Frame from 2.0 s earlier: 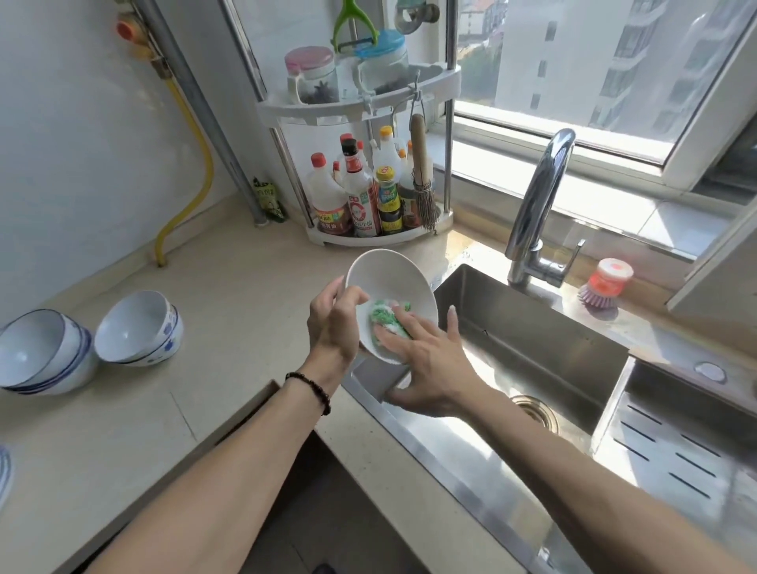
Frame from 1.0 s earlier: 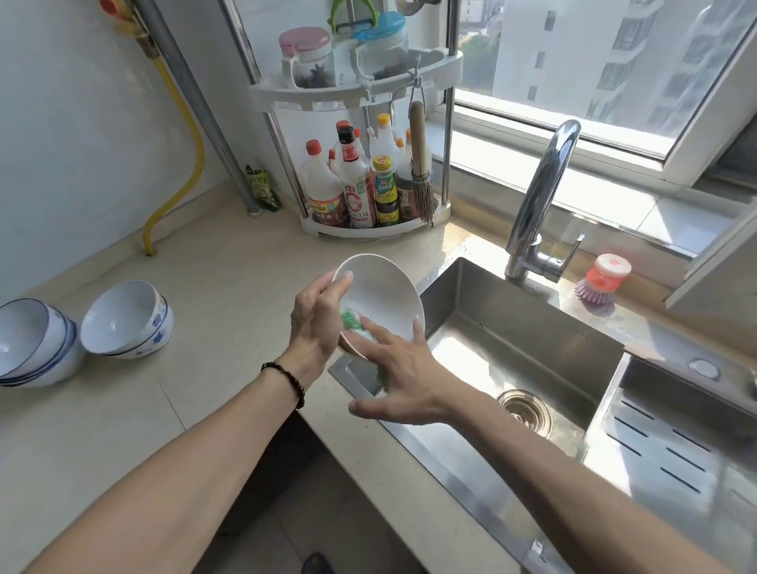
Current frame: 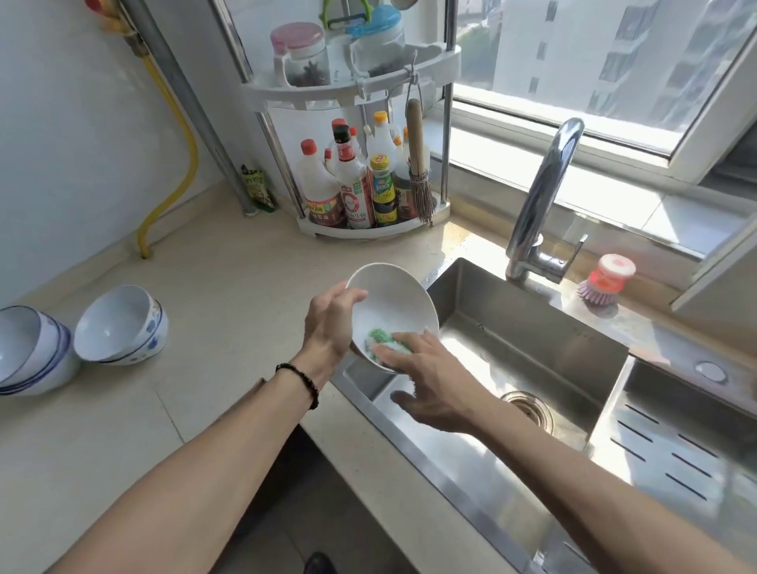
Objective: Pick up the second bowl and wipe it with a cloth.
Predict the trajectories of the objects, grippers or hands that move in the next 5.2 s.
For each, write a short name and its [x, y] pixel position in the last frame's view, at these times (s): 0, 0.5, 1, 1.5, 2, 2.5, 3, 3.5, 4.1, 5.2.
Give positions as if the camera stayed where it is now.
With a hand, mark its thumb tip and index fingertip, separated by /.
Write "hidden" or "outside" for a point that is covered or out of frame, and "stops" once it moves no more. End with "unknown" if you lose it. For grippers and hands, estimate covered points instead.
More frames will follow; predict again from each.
white bowl with cartoon print: [392, 315] [407, 316] [408, 345] [401, 346] [407, 335] [413, 329] [409, 341] [395, 325] [396, 317] [413, 316]
green and white cloth: [384, 344] [419, 338] [433, 329] [408, 294] [428, 281] [432, 288] [444, 286] [409, 280] [406, 277] [444, 312]
left hand: [367, 287]/[369, 293] [380, 370]/[385, 361] [426, 346]/[423, 343] [427, 332]/[422, 339] [428, 333]/[424, 331] [425, 344]/[416, 346] [416, 352]/[416, 339] [424, 338]/[410, 331] [419, 327]/[402, 327] [432, 335]/[415, 316]
right hand: [394, 389]/[369, 343] [438, 351]/[420, 347] [441, 291]/[425, 288] [418, 289]/[416, 261] [439, 266]/[415, 260] [436, 269]/[413, 268] [437, 278]/[418, 295] [414, 286]/[392, 273] [406, 274]/[395, 261] [452, 254]/[414, 258]

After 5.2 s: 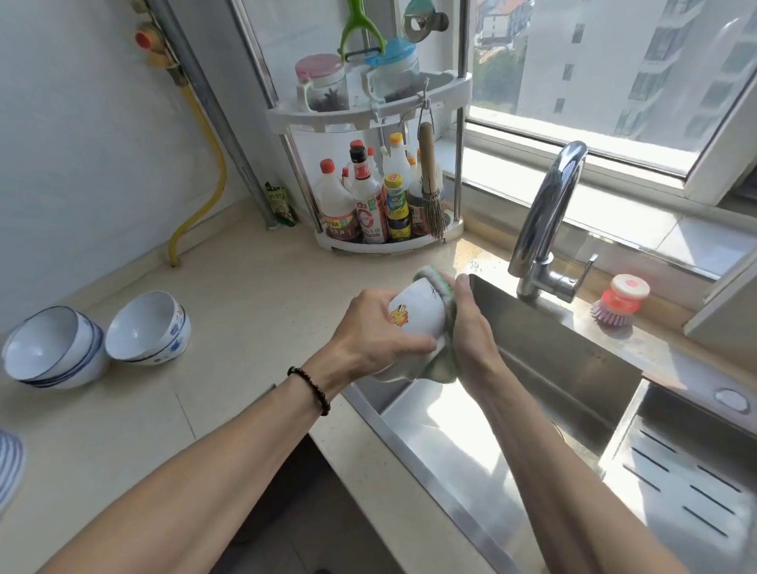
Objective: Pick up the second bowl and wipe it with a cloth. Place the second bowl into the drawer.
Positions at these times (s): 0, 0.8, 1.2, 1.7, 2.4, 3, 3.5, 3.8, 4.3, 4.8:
white bowl with cartoon print: [414, 328] [398, 343] [399, 321] [420, 317] [397, 335] [276, 399] outside outside outside hidden
green and white cloth: [445, 325] [425, 327] [420, 309] [461, 371] [408, 294] [369, 360] outside outside outside outside
left hand: [432, 347]/[416, 329] [426, 357]/[418, 340] [426, 341]/[410, 333] [440, 355]/[433, 326] [421, 347]/[406, 343] [303, 367]/[305, 343] [7, 552]/outside outside outside outside
right hand: [453, 270]/[417, 273] [422, 281]/[394, 297] [426, 281]/[407, 269] [453, 281]/[416, 295] [417, 291]/[388, 283] [380, 301]/[331, 317] outside/[23, 495] outside outside outside

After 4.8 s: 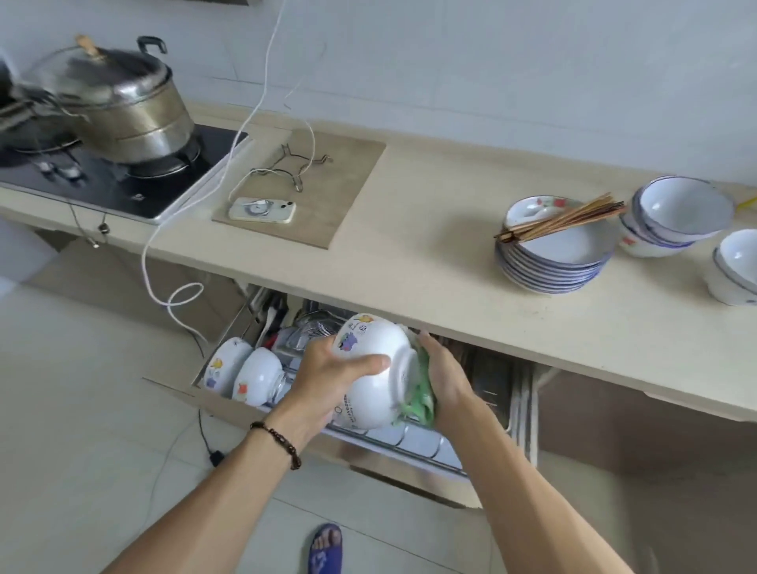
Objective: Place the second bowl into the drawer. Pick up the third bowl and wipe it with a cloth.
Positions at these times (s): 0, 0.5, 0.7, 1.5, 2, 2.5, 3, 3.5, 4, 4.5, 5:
white bowl with cartoon print: [373, 370] [271, 347] [277, 355] [277, 362] [290, 357] hidden hidden hidden hidden hidden hidden
green and white cloth: [420, 385] [346, 378] [340, 375] [334, 375] [451, 351] outside outside outside outside outside outside
white bowl with cartoon print: [739, 260] [739, 260] [739, 260] [739, 260] [739, 260] [739, 260] [739, 260] outside outside outside outside
left hand: [391, 366]/[378, 351] [299, 354]/[290, 350] [303, 366]/[293, 360] [300, 354]/[291, 352] [422, 308]/[416, 307] [693, 322]/[659, 308] outside/[743, 247] outside/[738, 237] outside outside outside
right hand: [416, 334]/[393, 339] [342, 348]/[347, 354] [340, 347]/[343, 353] [330, 348]/[336, 351] [448, 309]/[451, 315] outside outside outside outside outside outside

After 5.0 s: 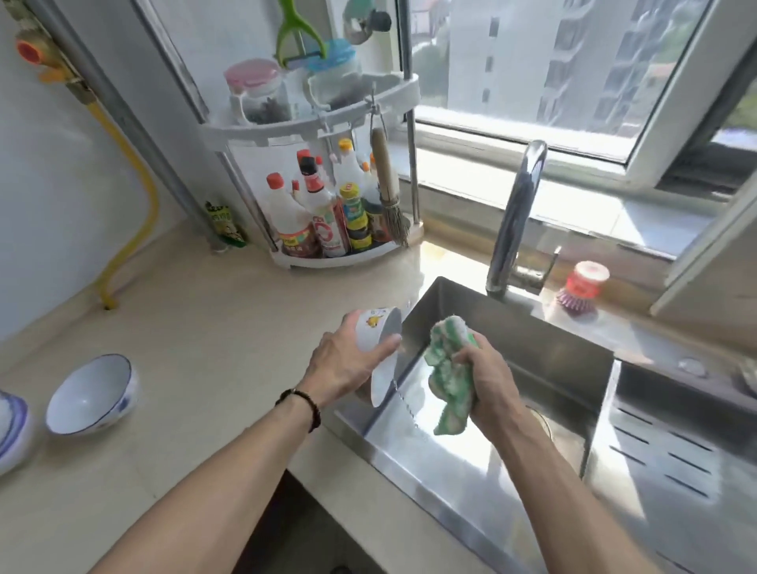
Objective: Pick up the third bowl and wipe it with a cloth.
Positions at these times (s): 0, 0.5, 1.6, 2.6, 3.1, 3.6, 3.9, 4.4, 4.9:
green and white cloth: [451, 373] [391, 384] [358, 370] [373, 346] [376, 339] [384, 336] [356, 355] [368, 351] [396, 348]
white bowl with cartoon print: [378, 353] [407, 345] [375, 348] [365, 327] [365, 329] [356, 323] [361, 337] [369, 328] [382, 345]
left hand: [400, 333]/[369, 314] [397, 301]/[379, 317] [345, 300]/[351, 309] [342, 303]/[348, 307] [340, 308]/[349, 313] [342, 318]/[343, 312] [335, 327]/[337, 335] [340, 321]/[338, 331] [366, 324]/[365, 331]
right hand: [454, 363]/[444, 333] [378, 419]/[377, 339] [378, 422]/[332, 365] [379, 400]/[331, 353] [387, 395]/[344, 338] [387, 372]/[364, 359] [376, 397]/[338, 353] [369, 414]/[324, 358] [410, 397]/[372, 366]

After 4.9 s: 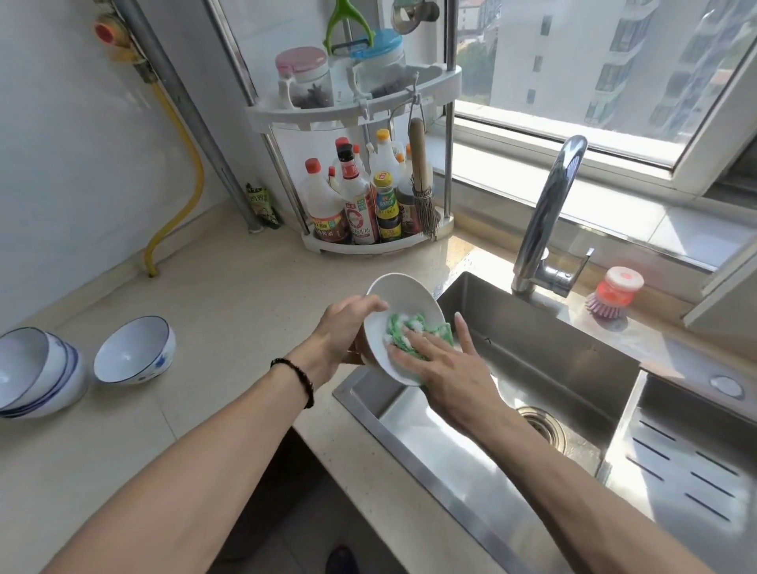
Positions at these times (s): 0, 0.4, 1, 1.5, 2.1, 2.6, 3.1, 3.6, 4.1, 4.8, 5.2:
green and white cloth: [415, 333] [395, 323] [375, 325] [402, 315] [394, 314] [370, 316] [370, 316] [396, 309] [413, 346] [431, 338] [420, 329]
white bowl with cartoon print: [402, 327] [403, 308] [391, 308] [386, 297] [386, 302] [377, 296] [388, 316] [389, 354] [411, 325] [398, 358] [399, 356]
left hand: [388, 305]/[388, 312] [380, 292]/[384, 304] [364, 293]/[371, 305] [369, 284]/[369, 291] [358, 288]/[367, 292] [364, 299]/[357, 287] [367, 284]/[367, 286] [369, 316]/[382, 324] [390, 293]/[373, 283] [421, 370]/[418, 374] [426, 353]/[422, 354]
right hand: [425, 381]/[390, 347] [413, 365]/[376, 329] [404, 374]/[360, 333] [405, 355]/[389, 338] [391, 369]/[366, 319] [384, 359]/[365, 352] [336, 419]/[335, 315] [444, 361]/[380, 327] [443, 382]/[416, 369] [429, 339]/[433, 297] [421, 301]/[402, 287]

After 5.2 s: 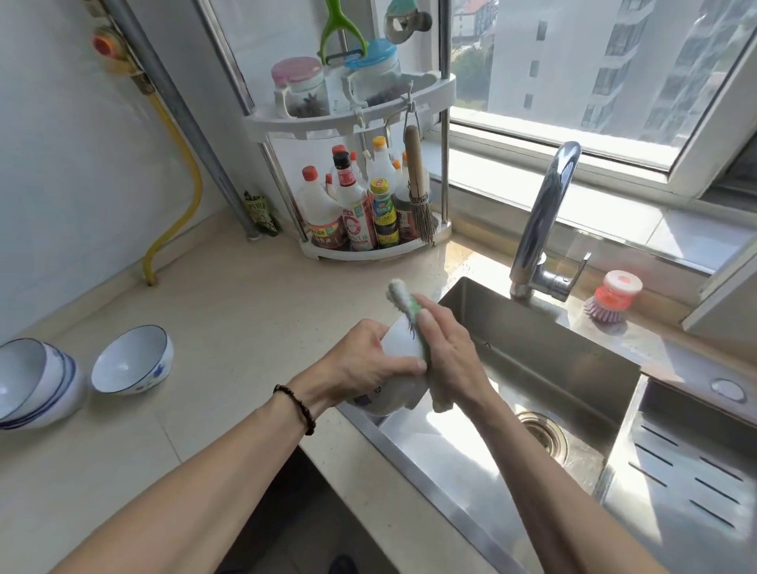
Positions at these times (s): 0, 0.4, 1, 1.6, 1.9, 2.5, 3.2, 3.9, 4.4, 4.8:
green and white cloth: [416, 337] [410, 300] [460, 374] [437, 327] [433, 333] [469, 344] [440, 333] [435, 341] [418, 327] [411, 328]
white bowl with cartoon print: [396, 365] [399, 347] [418, 351] [406, 336] [401, 340] [413, 345] [407, 335] [395, 360] [384, 343] [375, 347]
left hand: [423, 361]/[419, 362] [420, 353]/[418, 349] [432, 367]/[420, 359] [430, 352]/[412, 339] [422, 350]/[406, 337] [418, 361]/[418, 338] [428, 341]/[414, 328] [424, 357]/[413, 341] [413, 335]/[400, 323] [401, 338]/[387, 330]
right hand: [417, 309]/[398, 294] [415, 292]/[397, 285] [441, 300]/[405, 332] [433, 286]/[413, 288] [432, 290]/[407, 292] [441, 287]/[437, 309] [434, 281]/[408, 291] [418, 286]/[415, 313] [415, 289]/[392, 287] [403, 287]/[378, 293]

